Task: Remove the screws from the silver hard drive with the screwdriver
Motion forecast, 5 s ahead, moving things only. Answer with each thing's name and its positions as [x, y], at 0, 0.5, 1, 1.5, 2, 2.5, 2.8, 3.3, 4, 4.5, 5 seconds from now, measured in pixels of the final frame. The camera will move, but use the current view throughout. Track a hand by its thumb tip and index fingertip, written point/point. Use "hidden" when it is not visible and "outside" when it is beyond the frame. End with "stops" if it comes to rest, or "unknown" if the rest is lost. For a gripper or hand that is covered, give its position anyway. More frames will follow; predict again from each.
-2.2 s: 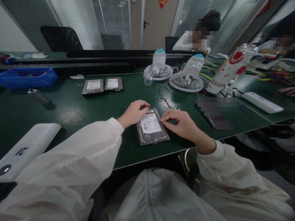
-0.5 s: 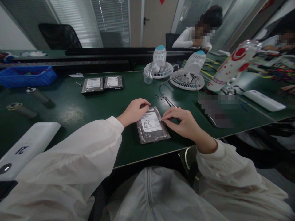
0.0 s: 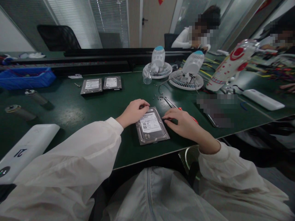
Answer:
left hand: [148, 107]/[150, 107] [147, 105]/[147, 111] [157, 121]/[153, 121] [165, 143]/[162, 132] [164, 141]/[162, 130] stops
right hand: [165, 120]/[161, 120] [165, 126]/[162, 128] [168, 127]/[164, 127] [166, 128]/[164, 130] [164, 120]/[163, 121] [162, 121]/[159, 121] [161, 120]/[160, 122] [160, 119]/[160, 122] [157, 120]/[162, 121] stops

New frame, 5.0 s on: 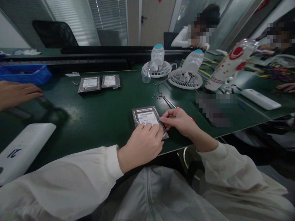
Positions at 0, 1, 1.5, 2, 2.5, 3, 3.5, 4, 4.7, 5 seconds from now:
right hand: [157, 120]/[162, 121] [156, 120]/[161, 120] [155, 120]/[161, 120] [157, 120]/[161, 120] [158, 120]/[162, 120] [157, 124]/[161, 121] [165, 101]/[165, 103] [155, 92]/[158, 93] [157, 93]/[157, 94] [158, 93]/[158, 94]

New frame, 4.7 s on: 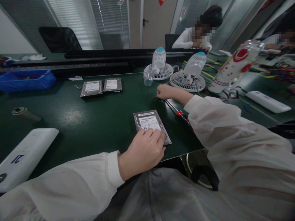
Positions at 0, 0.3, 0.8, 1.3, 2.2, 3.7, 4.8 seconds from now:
red and black screwdriver: [181, 114] [181, 114] [181, 114] [181, 114] [181, 114] [205, 99] [194, 81]
right hand: [159, 96]/[158, 97] [160, 96]/[159, 97] [161, 118]/[165, 121] [160, 123]/[163, 126] [160, 123]/[163, 126] [206, 102]/[222, 98] [218, 57]/[233, 27]

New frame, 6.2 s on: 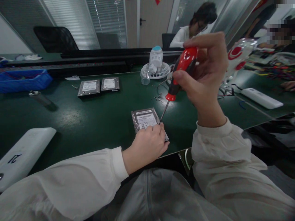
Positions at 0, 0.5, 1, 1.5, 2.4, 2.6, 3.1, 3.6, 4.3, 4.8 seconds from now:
red and black screwdriver: [173, 92] [171, 93] [172, 93] [173, 93] [183, 95] [182, 95] [180, 95] [179, 94] [170, 92] [173, 92]
right hand: [173, 78]/[182, 47] [169, 70]/[166, 56] [173, 67]/[167, 40] [179, 64]/[171, 41] [202, 63]/[193, 41] [203, 63]/[193, 42] [200, 63]/[187, 44] [200, 62]/[186, 42] [164, 72]/[167, 63] [175, 66]/[168, 60]

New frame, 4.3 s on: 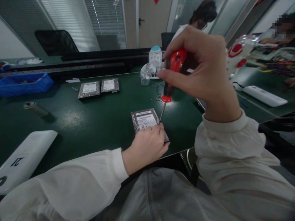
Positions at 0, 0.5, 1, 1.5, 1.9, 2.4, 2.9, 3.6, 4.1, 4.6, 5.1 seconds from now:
red and black screwdriver: [168, 93] [172, 92] [173, 92] [175, 92] [175, 92] [178, 91] [199, 87] [178, 123] stops
left hand: [169, 142]/[162, 124] [169, 141]/[161, 123] [169, 141]/[162, 123] [156, 123]/[158, 123] [157, 122]/[160, 122] [161, 123]/[160, 123] [160, 121]/[158, 124] [156, 104]/[154, 107] [151, 97]/[151, 98] [153, 94]/[154, 95] [156, 100]/[155, 100]
right hand: [161, 74]/[164, 64] [173, 66]/[166, 61] [172, 68]/[168, 64] [171, 69]/[171, 64] [172, 68]/[172, 63] [178, 64]/[177, 59] [211, 58]/[212, 55] [181, 134]/[179, 130] stops

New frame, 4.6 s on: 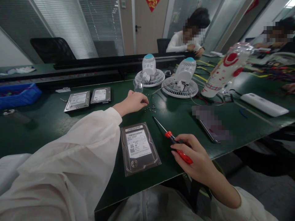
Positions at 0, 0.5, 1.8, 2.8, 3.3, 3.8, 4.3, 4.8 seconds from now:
left hand: [146, 105]/[147, 105] [148, 111]/[148, 111] [150, 138]/[148, 143] [151, 138]/[148, 142] [148, 137]/[147, 141] [150, 138]/[148, 141] stops

